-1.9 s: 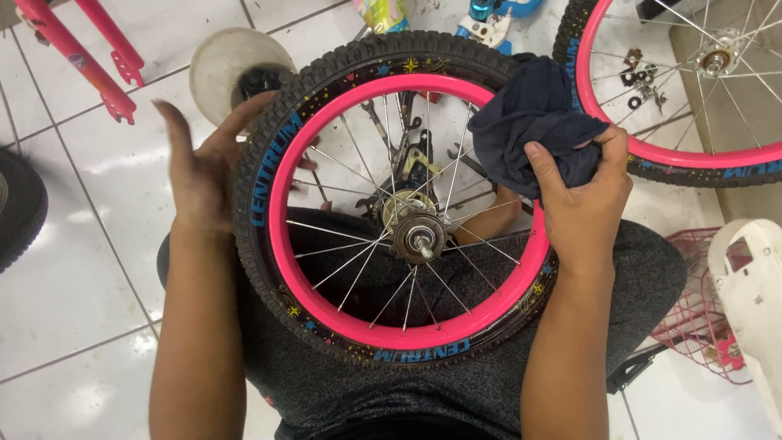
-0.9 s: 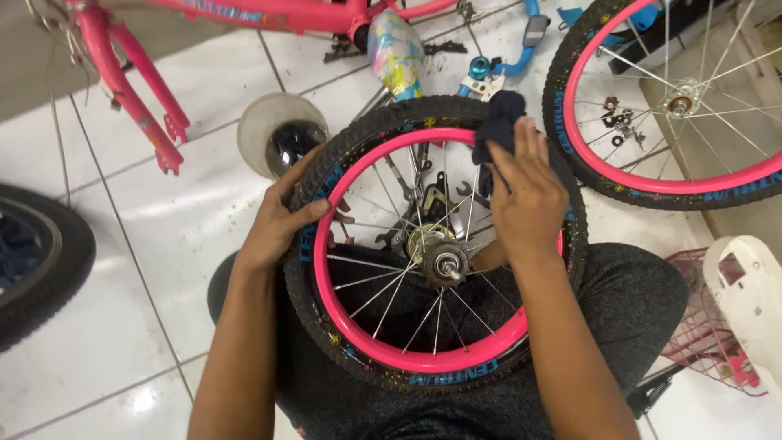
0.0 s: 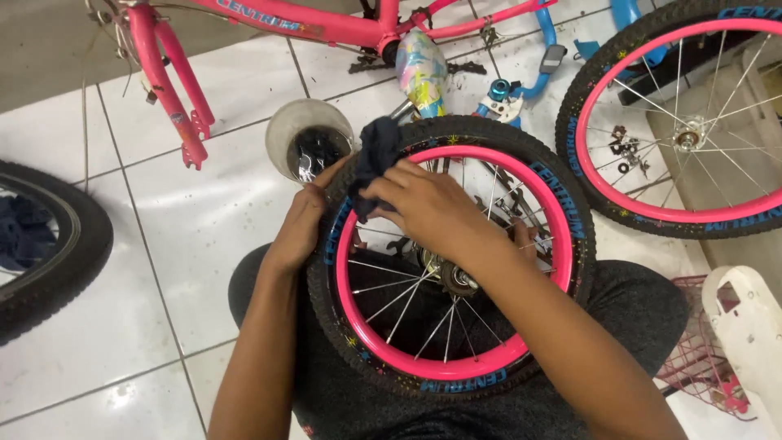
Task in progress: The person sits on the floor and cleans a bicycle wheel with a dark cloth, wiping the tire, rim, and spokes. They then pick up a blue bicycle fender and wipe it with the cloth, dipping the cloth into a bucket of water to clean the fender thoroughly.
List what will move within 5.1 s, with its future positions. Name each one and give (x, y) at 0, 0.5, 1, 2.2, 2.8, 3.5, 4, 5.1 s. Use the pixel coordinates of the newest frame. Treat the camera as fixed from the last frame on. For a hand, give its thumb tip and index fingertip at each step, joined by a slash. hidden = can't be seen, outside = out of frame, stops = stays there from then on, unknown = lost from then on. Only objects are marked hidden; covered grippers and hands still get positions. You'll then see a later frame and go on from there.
pink-rimmed bicycle wheel with sprocket and black drum brake: (450, 257) (443, 257) (429, 244) (464, 254) (474, 245) (454, 237) (464, 229) (479, 240)
dark navy cloth: (375, 159) (375, 153) (336, 222) (375, 275) (505, 330) (574, 326) (588, 274) (577, 171)
left hand: (311, 184)/(354, 162) (300, 177)/(345, 159) (254, 167)/(340, 142) (301, 197)/(365, 163) (360, 188)/(379, 182) (385, 193)/(377, 150) (407, 192)/(386, 153) (383, 186)/(373, 142)
right hand: (376, 211)/(371, 197) (379, 186)/(380, 178) (314, 275)/(320, 259) (358, 307)/(357, 282) (510, 370)/(504, 354) (591, 340)/(587, 323) (616, 273)/(606, 253) (600, 178)/(586, 164)

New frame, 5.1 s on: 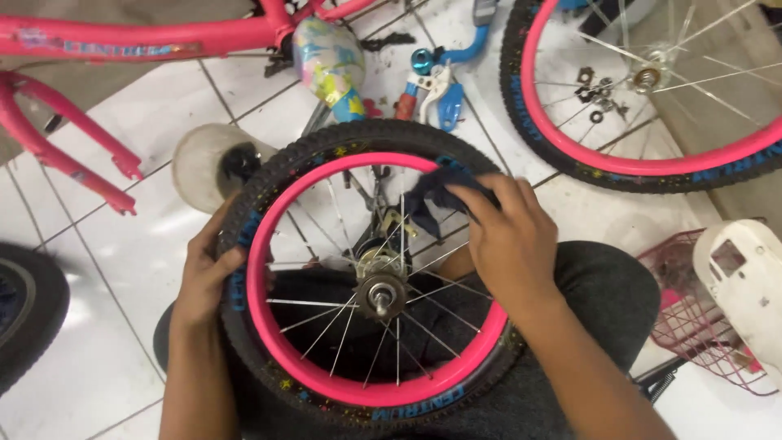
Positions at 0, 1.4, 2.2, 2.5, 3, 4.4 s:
pink-rimmed bicycle wheel with sprocket and black drum brake: (376, 275) (359, 269) (300, 290) (278, 298) (283, 301) (338, 285)
dark navy cloth: (442, 196) (449, 355) (207, 350) (199, 233) (302, 156) (297, 339)
left hand: (236, 253)/(237, 195) (214, 251)/(231, 196) (58, 302)/(182, 201) (33, 301)/(174, 205) (39, 302)/(178, 207) (135, 271)/(212, 204)
right hand: (472, 199)/(449, 188) (447, 426)/(433, 396) (211, 368)/(190, 345) (207, 253)/(192, 229) (304, 170)/(311, 149) (313, 358)/(296, 337)

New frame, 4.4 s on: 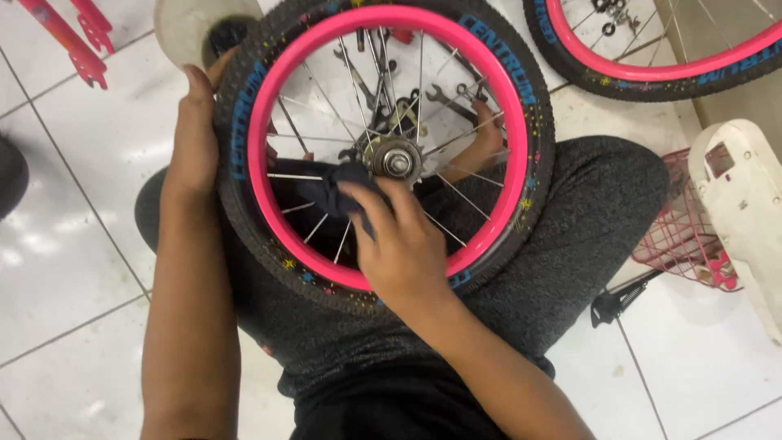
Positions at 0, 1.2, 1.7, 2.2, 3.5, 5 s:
pink-rimmed bicycle wheel with sprocket and black drum brake: (385, 147) (382, 143) (386, 86) (430, 88) (499, 133) (481, 123)
dark navy cloth: (345, 192) (490, 220) (566, 144) (560, 97) (525, 157) (640, 147)
left hand: (183, 70)/(248, 46) (254, 105)/(243, 33) (218, 106)/outside (292, 198)/(257, 72) (502, 150)/(506, 121) (448, 111)/(459, 78)
right hand: (357, 218)/(347, 185) (510, 188)/(515, 198) (566, 96)/(584, 65) (566, 59)/(594, 36) (585, 189)/(607, 142) (488, 110)/(479, 70)

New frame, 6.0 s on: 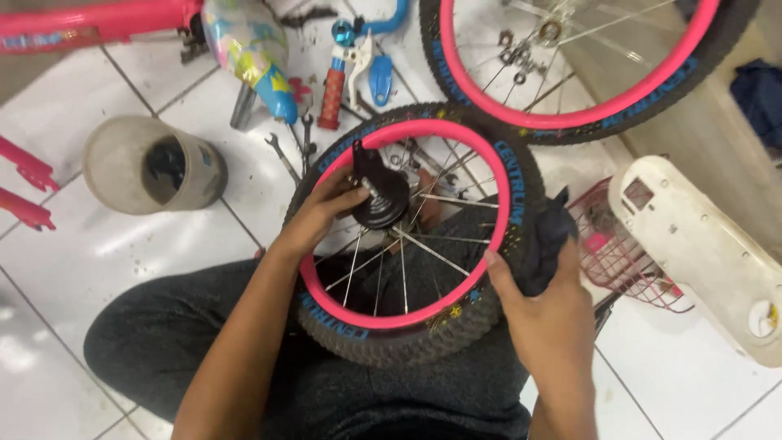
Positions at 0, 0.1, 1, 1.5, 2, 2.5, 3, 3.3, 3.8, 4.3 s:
pink-rimmed bicycle wheel with sprocket and black drum brake: (413, 230) (417, 226) (445, 140) (451, 136) (434, 155) (469, 112) (467, 71) (483, 64) (483, 81) (470, 89)
dark navy cloth: (550, 238) (553, 238) (706, 93) (726, 86) outside (673, 81) (649, 51) (631, 39) (604, 62) (605, 64)
left hand: (360, 194)/(369, 167) (360, 194)/(367, 160) (378, 184)/(352, 131) (394, 176)/(357, 119) (430, 227)/(379, 175) (406, 165)/(376, 110) (410, 101)/(369, 42) (418, 130)/(386, 83) (417, 127)/(395, 81) (433, 115)/(416, 99)
right hand: (490, 261)/(547, 235) (497, 260)/(542, 227) (592, 158)/(718, 37) (621, 136)/(769, 47) (636, 99)/outside (628, 65)/(699, 60) (594, 39)/(657, 57) (589, 68)/outside (577, 91)/(626, 13) (579, 85)/(580, 33)

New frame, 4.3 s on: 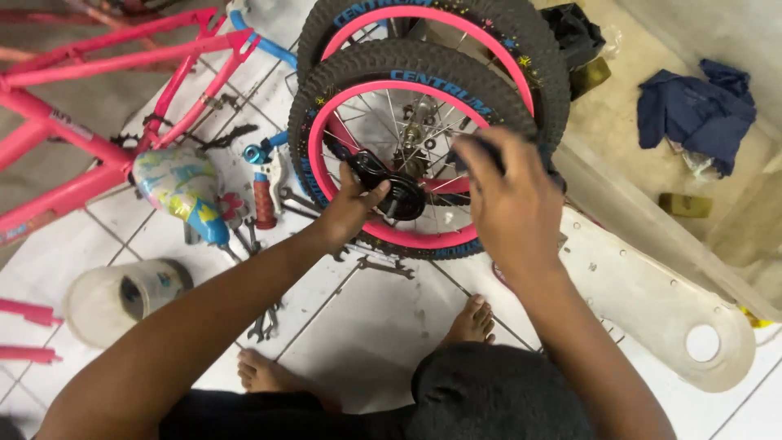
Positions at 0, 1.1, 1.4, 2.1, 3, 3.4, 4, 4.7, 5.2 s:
pink-rimmed bicycle wheel with sprocket and black drum brake: (413, 149) (445, 167) stops
dark navy cloth: (489, 156) (330, 228) (233, 239) (192, 213) (210, 268) (193, 252) (178, 267) (159, 260) (144, 261)
blue bicycle fender: hidden hidden (314, 22) (314, 22) outside outside outside (107, 57) (75, 162)
left hand: (382, 185)/(368, 169) (306, 183)/(382, 190) (246, 203)/(262, 216) (206, 207)/(195, 191) (216, 288)/(221, 255) (194, 267)/(202, 236) (182, 287)/(189, 254) (166, 264)/(174, 231) (156, 255)/(158, 224)
right hand: (475, 173)/(459, 139) (327, 281)/(286, 267) (268, 250)/(234, 244) (279, 209)/(270, 188) (308, 29)/outside (301, 0)/outside (198, 21)/outside (235, 139)/(236, 112) (215, 275)/(221, 253)

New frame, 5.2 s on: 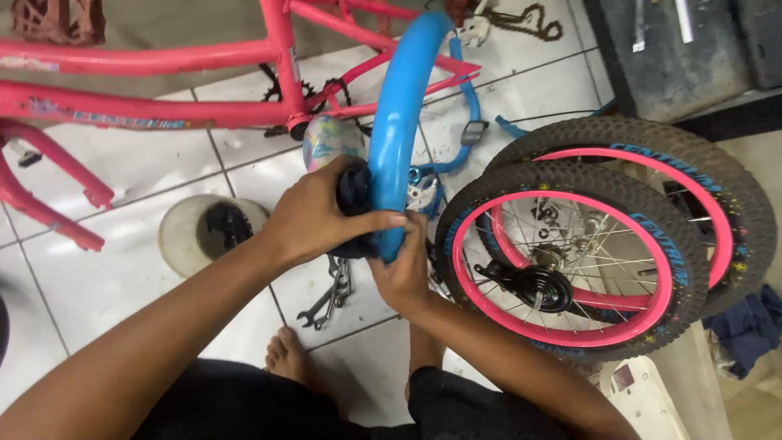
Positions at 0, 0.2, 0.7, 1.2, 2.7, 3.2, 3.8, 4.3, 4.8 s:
dark navy cloth: (354, 205) (355, 202) (377, 177) (373, 195) (143, 376) (154, 364) (204, 354) (212, 362) (198, 351)
blue bicycle fender: (398, 110) (386, 116) (420, 85) (438, 95) (195, 312) (217, 286) (235, 298) (218, 290) (217, 252)
left hand: (397, 219)/(364, 175) (403, 227)/(354, 187) (413, 180)/(373, 140) (406, 222)/(369, 160) (144, 403)/(159, 353) (198, 342)/(204, 312) (214, 375)/(221, 340) (228, 376)/(216, 363) (222, 325)/(220, 314)
right hand: (363, 239)/(389, 227) (362, 247)/(382, 235) (434, 193)/(429, 164) outside (309, 272)/(310, 239) (332, 254)/(349, 239) (338, 254)/(336, 252) (296, 248)/(294, 242) (301, 223)/(335, 178)

